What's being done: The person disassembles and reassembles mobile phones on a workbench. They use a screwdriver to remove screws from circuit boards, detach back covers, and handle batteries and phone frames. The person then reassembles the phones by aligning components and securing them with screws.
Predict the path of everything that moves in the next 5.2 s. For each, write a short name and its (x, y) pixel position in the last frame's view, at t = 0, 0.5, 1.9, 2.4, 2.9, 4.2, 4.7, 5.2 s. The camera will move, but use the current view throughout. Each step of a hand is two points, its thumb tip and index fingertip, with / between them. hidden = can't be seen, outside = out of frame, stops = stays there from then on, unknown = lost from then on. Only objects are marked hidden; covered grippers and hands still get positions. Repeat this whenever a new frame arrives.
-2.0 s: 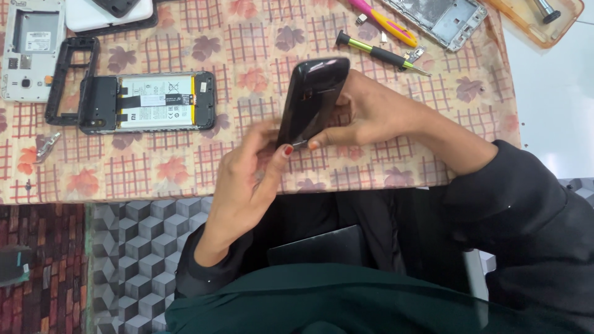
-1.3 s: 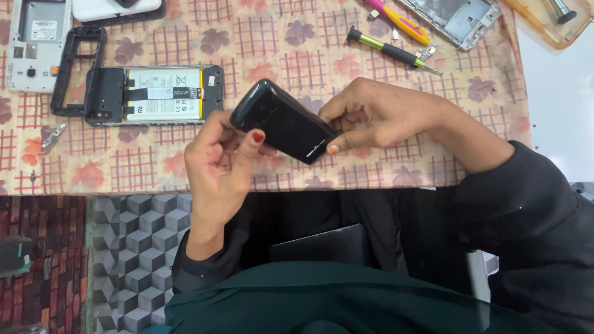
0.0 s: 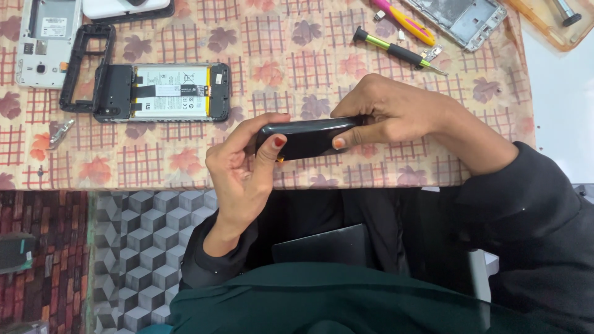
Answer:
glossy black keypad phone: (308, 138) (301, 112) (295, 107) (292, 113) (284, 114) (275, 135) (296, 127) (295, 138)
left hand: (284, 136)/(282, 118) (289, 132)/(277, 105) (280, 118)/(273, 100) (291, 149)/(279, 95) (285, 143)/(278, 109) (256, 120)/(241, 130) (303, 154)/(271, 133) (290, 154)/(266, 131)
right hand: (339, 148)/(353, 146) (326, 117)/(312, 92) (333, 99)/(328, 70) (327, 100)/(310, 64) (321, 103)/(302, 57) (312, 126)/(300, 122) (341, 105)/(314, 87) (355, 145)/(316, 130)

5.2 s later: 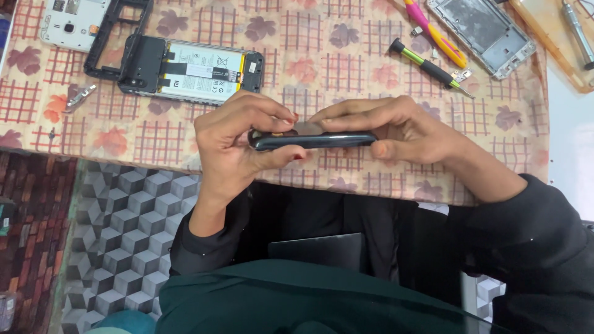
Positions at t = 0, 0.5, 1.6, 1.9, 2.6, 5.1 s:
glossy black keypad phone: (312, 139) (304, 124) (70, 35) (52, 20) (60, 19) (66, 18)
left hand: (304, 155)/(283, 129) (293, 139)/(291, 119) (101, 83)/(62, 50) (86, 26)/(49, 4) (83, 33)/outside (242, 1)/outside
right hand: (371, 155)/(335, 134) (342, 144)/(322, 126) (364, 90)/(352, 75) (364, 88)/(350, 76) (358, 88)/(345, 77) (359, 89)/(365, 18)

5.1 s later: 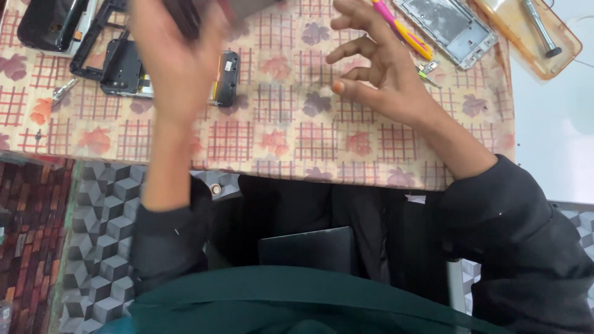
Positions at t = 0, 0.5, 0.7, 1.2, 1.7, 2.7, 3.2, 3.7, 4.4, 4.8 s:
small touchscreen phone body: (218, 13) (284, 96) (281, 105) (276, 122) (297, 112) (288, 123) (305, 130) (309, 128) stops
matte black phone back cover: hidden hidden hidden (273, 124) (299, 114) (287, 127) (303, 138) (310, 136) stops
green and black screwdriver: (416, 71) (416, 71) (416, 71) (416, 71) (416, 71) (416, 71) (399, 65) (408, 190) (334, 212) (333, 213)
left hand: (219, 5)/outside (257, 99)/(257, 70) (274, 115)/(254, 72) (299, 145)/(279, 85) (296, 130)/(304, 103) (297, 150)/(295, 98) (315, 174)/(309, 101) (302, 174)/(305, 126) (305, 175)/(313, 128) (305, 175)/(312, 129)
right hand: (337, 84)/(337, 17) (334, 84)/(316, 64) (334, 115)/(321, 96) (326, 129)/(290, 122) (333, 111)/(341, 101) (319, 137)/(311, 122) (382, 71)/(393, 55) (416, 177)/(428, 169) (336, 223)/(351, 229) (333, 222)/(345, 228)

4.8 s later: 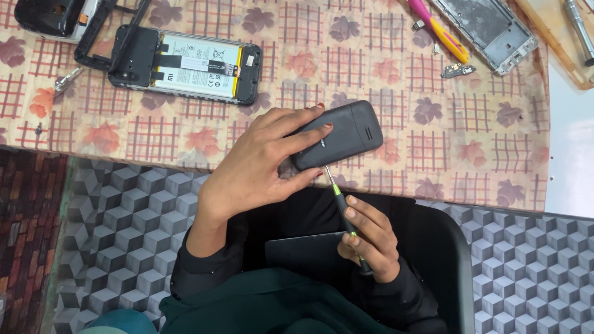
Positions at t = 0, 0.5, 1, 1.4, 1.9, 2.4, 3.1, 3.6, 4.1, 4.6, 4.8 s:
small touchscreen phone body: (337, 135) (337, 135) (337, 135) (337, 138) (341, 136) (338, 155) (339, 149) stops
matte black phone back cover: (329, 138) (329, 138) (329, 138) (328, 140) (333, 137) (336, 137) (352, 137) (349, 120) (329, 97) (321, 94) (317, 94)
black inner phone housing with label: (366, 127) (366, 127) (366, 127) (366, 131) (370, 125) (376, 126) (390, 127) (373, 116) (345, 98) (336, 92) (331, 93)
green and black screwdriver: (348, 219) (351, 222) (345, 218) (346, 206) (329, 189) (335, 193) (370, 195) (369, 170) (380, 133) (384, 63) (384, 63)
left hand: (318, 177)/(328, 129) (317, 177)/(327, 129) (317, 176)/(328, 132) (316, 177)/(326, 134) (320, 172)/(329, 127) (321, 180)/(336, 125) (321, 161)/(341, 134) (331, 143)/(332, 111) (307, 105)/(309, 86) (290, 94)/(298, 80) (301, 109)/(292, 88)
right hand: (344, 225)/(357, 233) (347, 227)/(360, 238) (339, 225)/(346, 234) (345, 207)/(348, 208) (330, 197)/(334, 176) (335, 195)/(339, 171) (371, 198)/(373, 171) (371, 179)/(375, 143) (400, 146)/(389, 119) (375, 87)/(373, 77) (368, 87)/(367, 76)

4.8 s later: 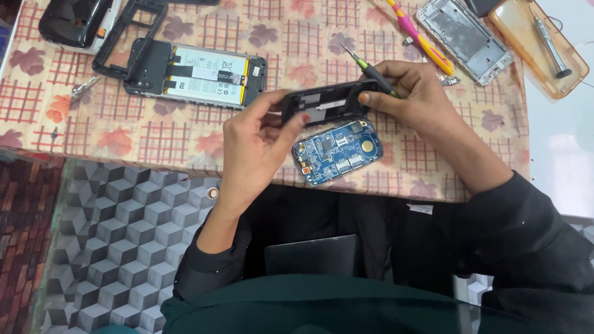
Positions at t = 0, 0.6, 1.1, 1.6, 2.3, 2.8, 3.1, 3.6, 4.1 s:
matte black phone back cover: (314, 104) (314, 108) (316, 106) (319, 114) (323, 121) (304, 112) (292, 107) (278, 91) (288, 91)
black inner phone housing with label: (328, 103) (326, 104) (328, 104) (330, 112) (337, 117) (339, 104) (339, 94) (363, 58) (371, 65)
green and black screwdriver: (376, 75) (368, 66) (371, 63) (372, 66) (377, 67) (380, 55) (389, 53) (425, 68) (415, 77)
left hand: (299, 117)/(290, 98) (303, 124)/(285, 121) (305, 122)/(288, 120) (308, 148)/(307, 107) (297, 151)/(308, 121) (294, 127)/(299, 95) (285, 120)/(287, 88) (253, 119)/(269, 101) (273, 130)/(284, 111)
right hand: (361, 97)/(361, 87) (352, 91)/(354, 83) (354, 87)/(356, 84) (353, 91)/(352, 86) (357, 95)/(354, 91) (361, 81)/(358, 79) (367, 74)/(369, 65) (397, 61)/(398, 47) (421, 84)/(390, 59)

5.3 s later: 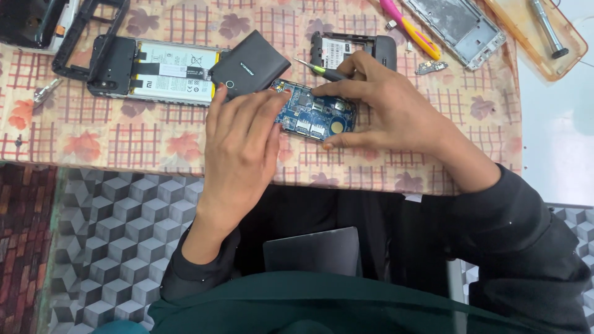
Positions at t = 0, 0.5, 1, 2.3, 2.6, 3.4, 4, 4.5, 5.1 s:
small touchscreen phone body: (313, 113) (314, 118) (319, 119) (310, 136) (309, 132) (312, 58) stops
blue circuit board: (313, 113) (313, 118) (319, 120) (311, 137) (310, 134) (362, 38) (349, 133) (339, 122) (348, 136)
green and black screwdriver: (334, 75) (357, 51) (357, 51) (357, 51) (357, 51) (357, 51) (357, 51) (357, 51) (362, 39)
left hand: (275, 127)/(282, 93) (287, 133)/(290, 109) (330, 157)/(322, 107) (314, 186)/(316, 114) (312, 177)/(317, 112) (305, 140)/(305, 101) (328, 174)/(331, 120) (324, 157)/(320, 111) (300, 155)/(322, 133)
right hand: (330, 149)/(318, 92) (335, 121)/(330, 104) (336, 118)/(334, 100) (337, 169)/(303, 90) (323, 163)/(302, 77) (402, 17)/(401, 12) (395, 59)/(379, 52) unknown

